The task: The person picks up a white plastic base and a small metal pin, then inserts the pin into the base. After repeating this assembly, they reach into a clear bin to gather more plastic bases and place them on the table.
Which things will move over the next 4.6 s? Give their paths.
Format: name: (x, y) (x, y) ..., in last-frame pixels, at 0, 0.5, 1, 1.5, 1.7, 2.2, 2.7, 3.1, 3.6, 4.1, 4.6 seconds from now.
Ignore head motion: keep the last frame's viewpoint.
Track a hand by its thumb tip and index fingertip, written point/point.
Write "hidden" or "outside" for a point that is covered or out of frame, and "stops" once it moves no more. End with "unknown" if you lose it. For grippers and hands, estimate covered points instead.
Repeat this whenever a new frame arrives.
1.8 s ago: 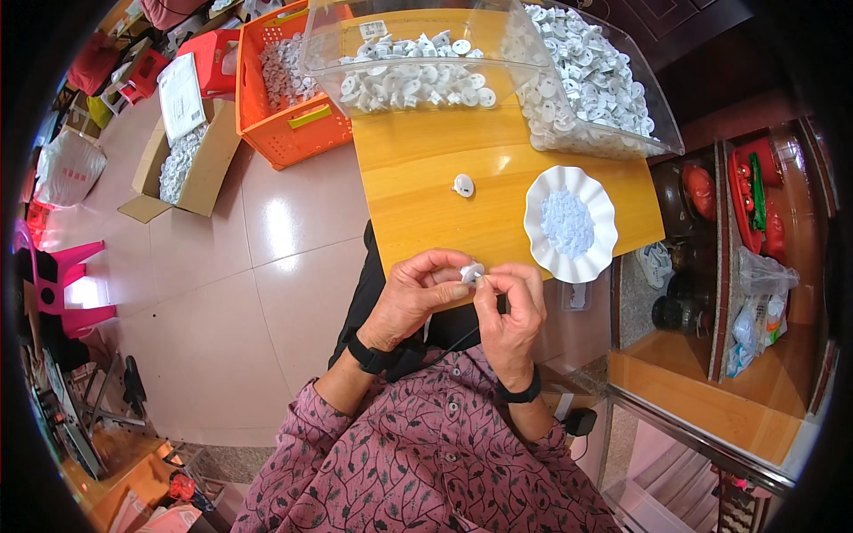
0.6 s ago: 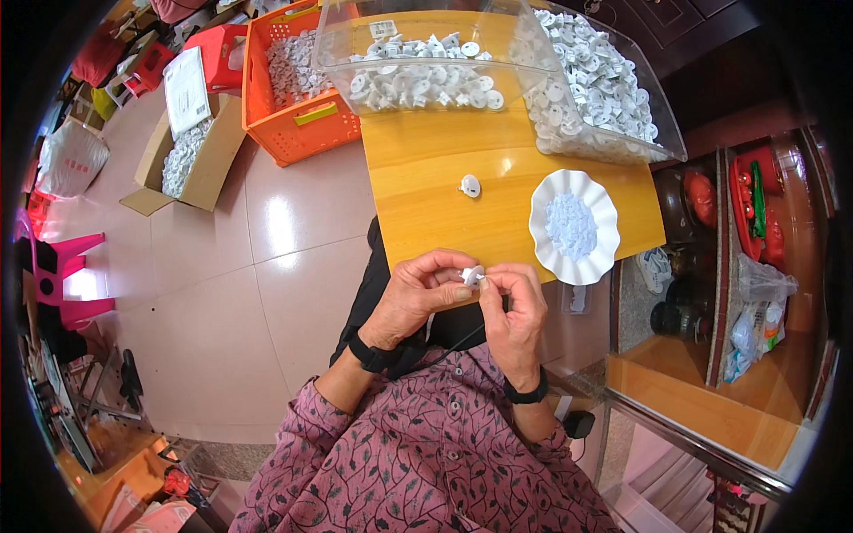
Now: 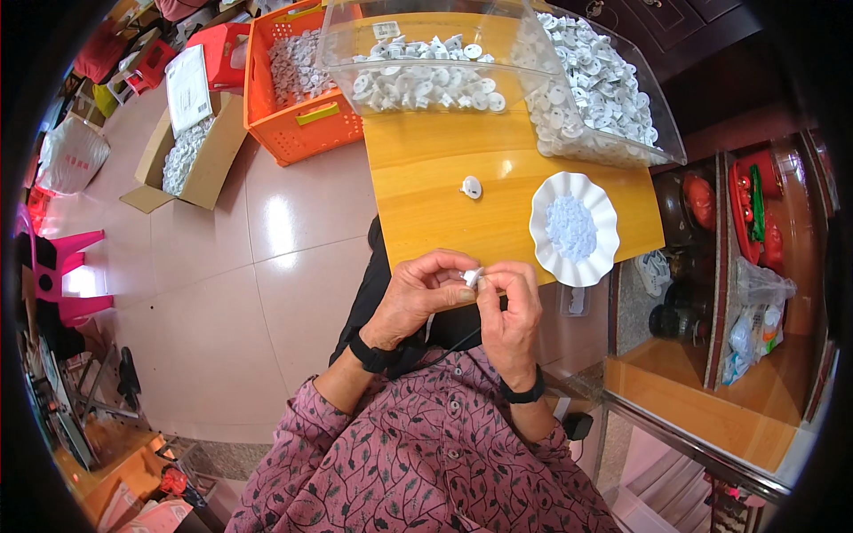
white round plastic base: (473, 277) (471, 274) (433, 162) hidden hidden hidden hidden hidden hidden hidden hidden
white round plastic base: (472, 188) (472, 188) (472, 188) (472, 188) (473, 193) (476, 206) (476, 255) (475, 276) (481, 283) stops
small white pin insert: hidden hidden hidden hidden hidden hidden hidden hidden (514, 271) (499, 278) (493, 274)
left hand: (467, 290)/(472, 266) (466, 288)/(470, 261) (429, 168)/(430, 155) (470, 124)/(455, 109) (475, 180)/(465, 163) (475, 209)/(469, 201) (481, 252)/(474, 249) (479, 273)/(482, 267) (485, 277)/(490, 270) (482, 276)/(488, 273) (485, 282)/(487, 284)
right hand: (487, 282)/(491, 281) (486, 279)/(489, 280) (490, 288)/(493, 290) (495, 290)/(499, 287) (497, 288)/(502, 286) (531, 264)/(558, 251) (531, 269)/(544, 259) (536, 271)/(542, 266) (524, 274)/(519, 260) (506, 279)/(507, 268) (500, 277)/(502, 268)

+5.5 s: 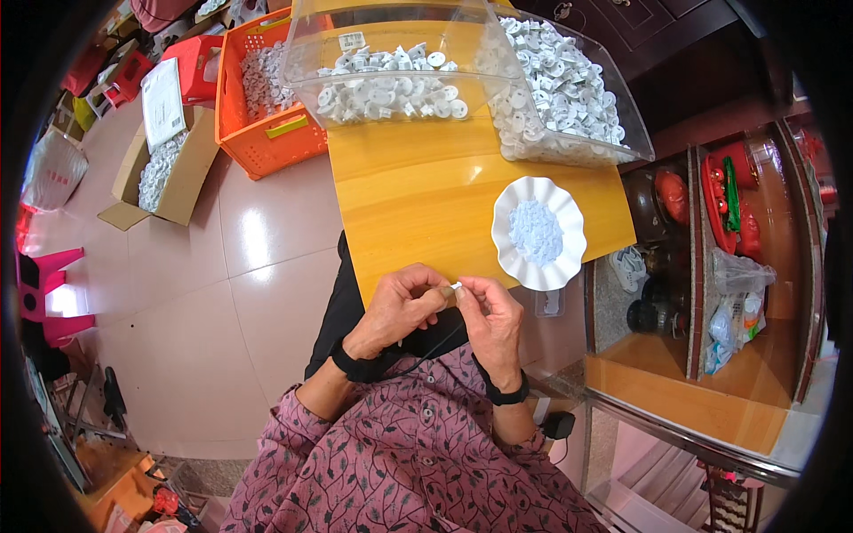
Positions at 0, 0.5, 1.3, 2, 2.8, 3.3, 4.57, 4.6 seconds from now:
left hand: (446, 289)/(446, 293) (438, 278)/(453, 265) (433, 281)/(446, 263) (436, 292)/(447, 265) (438, 300)/(442, 274) stops

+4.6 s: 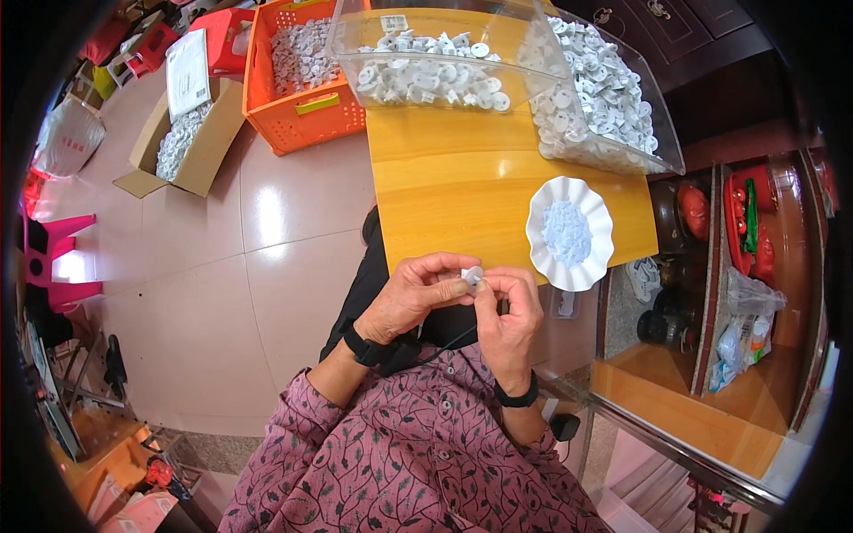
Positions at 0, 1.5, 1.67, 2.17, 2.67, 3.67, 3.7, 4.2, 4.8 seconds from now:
white round plastic base: (472, 277) (467, 278) (467, 276) (467, 276) (456, 149) hidden hidden hidden hidden
left hand: (462, 282)/(475, 263) (464, 289)/(473, 268) (463, 287)/(472, 267) (462, 284)/(470, 265) (453, 149)/(459, 140) (573, 166)/(560, 161) (581, 159)/(567, 153) (609, 136)/(591, 114) (611, 146)/(586, 109)
right hand: (482, 285)/(490, 284) (481, 284)/(487, 281) (480, 284)/(486, 281) (480, 282)/(485, 281) (482, 293)/(486, 292) (541, 286)/(538, 276) (539, 287)/(536, 277) (545, 285)/(539, 277) (636, 227)/(632, 219)

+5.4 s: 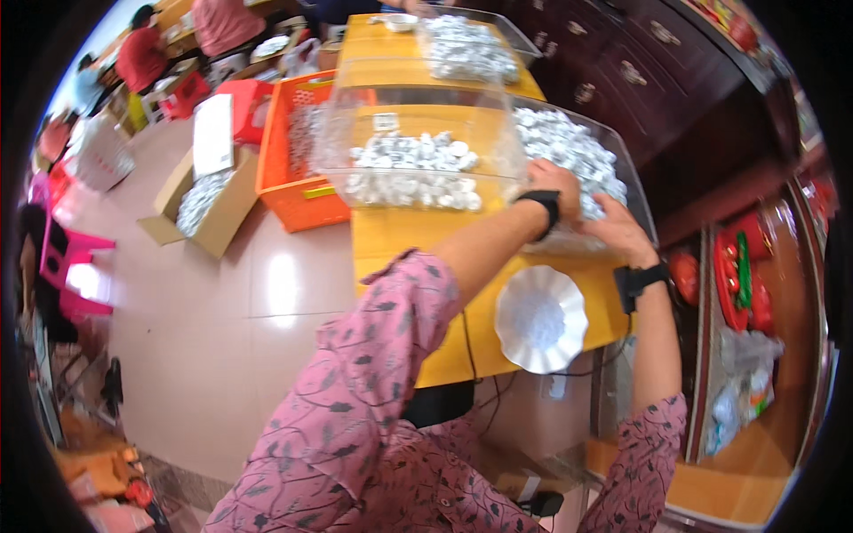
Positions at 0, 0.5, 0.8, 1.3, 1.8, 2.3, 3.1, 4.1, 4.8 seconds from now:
handful of white plastic bases: hidden hidden hidden (574, 197) (579, 167) (572, 166) (464, 238) (463, 263) (463, 263)
left hand: (571, 224)/(551, 187) (553, 194)/(537, 179) (572, 210)/(552, 181) (562, 196)/(568, 182) (576, 150)/(568, 156) (561, 142)/(562, 163) (448, 227)/(453, 222) (387, 225)/(390, 208) (555, 149)/(541, 136)
right hand: (574, 227)/(595, 194) (560, 224)/(561, 181) (577, 224)/(567, 188) (569, 193)/(558, 175) (566, 175)/(570, 156) (554, 185)/(564, 157) (453, 247)/(468, 219) (455, 331)/(456, 323) (580, 205)/(588, 186)

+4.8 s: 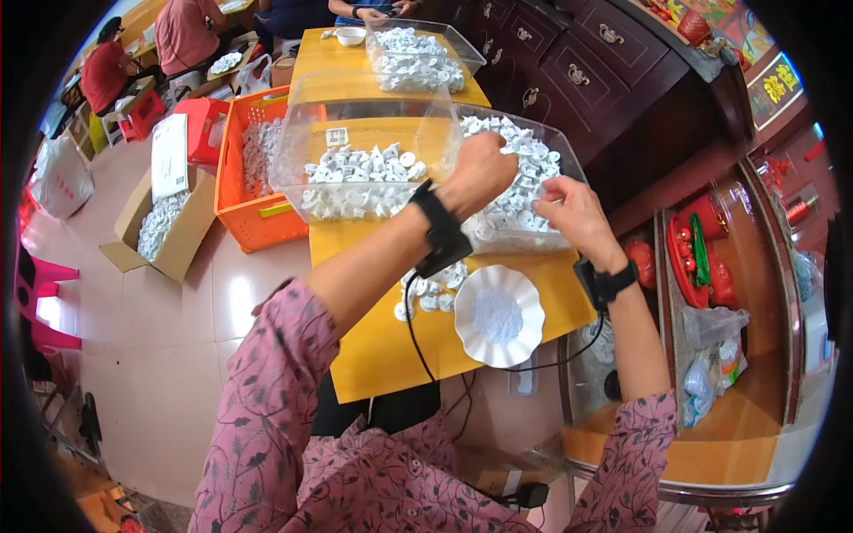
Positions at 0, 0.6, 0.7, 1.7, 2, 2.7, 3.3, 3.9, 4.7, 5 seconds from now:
handful of white plastic bases: hidden hidden hidden (514, 158) (529, 150) (442, 238) (439, 233) (439, 237) (421, 245) (421, 245)
white round plastic base: hidden hidden hidden hidden hidden hidden hidden hidden (336, 335) (358, 347)
left hand: (510, 158)/(497, 147) (513, 143)/(492, 132) (517, 143)/(502, 139) (519, 147)/(511, 145) (542, 149)/(532, 137) (444, 218)/(447, 212) (443, 229)/(425, 217) (443, 248)/(429, 220) (349, 340)/(340, 320) (362, 348)/(355, 330)
right hand: (535, 208)/(542, 191) (520, 200)/(553, 153) (519, 199)/(549, 153) (510, 185)/(511, 146) (526, 178)/(522, 143) (437, 282)/(450, 221) (424, 273)/(450, 220) (441, 265)/(451, 227) (415, 383)/(417, 369) (398, 413)/(399, 395)

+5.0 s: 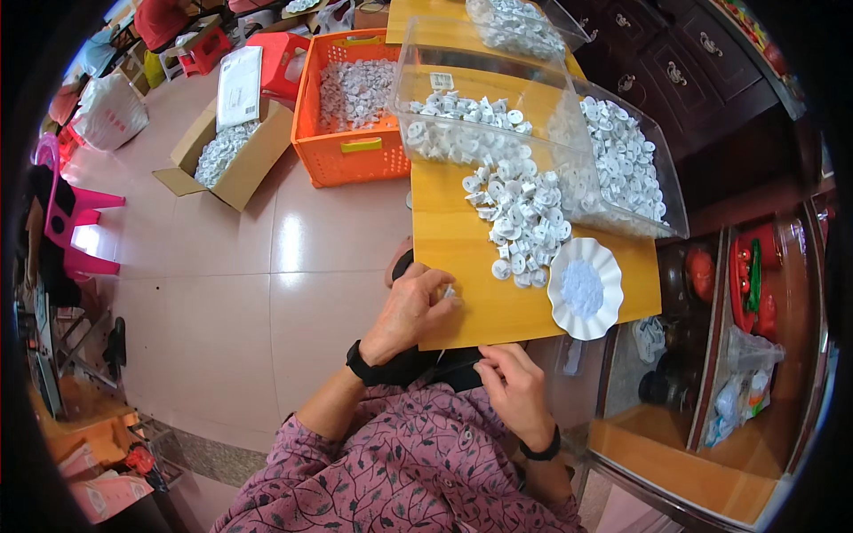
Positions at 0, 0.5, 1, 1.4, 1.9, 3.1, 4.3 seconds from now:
white round plastic base: (448, 293) (479, 300) (500, 307) stops
left hand: (451, 295)/(448, 275) (480, 309)/(487, 292) (496, 315)/(505, 298) (494, 315)/(505, 296) (492, 311)/(498, 303) stops
right hand: (481, 367)/(486, 349) outside outside (534, 523)/(540, 517) (582, 336)/(591, 327) (552, 328)/(561, 320) (536, 325)/(534, 322)

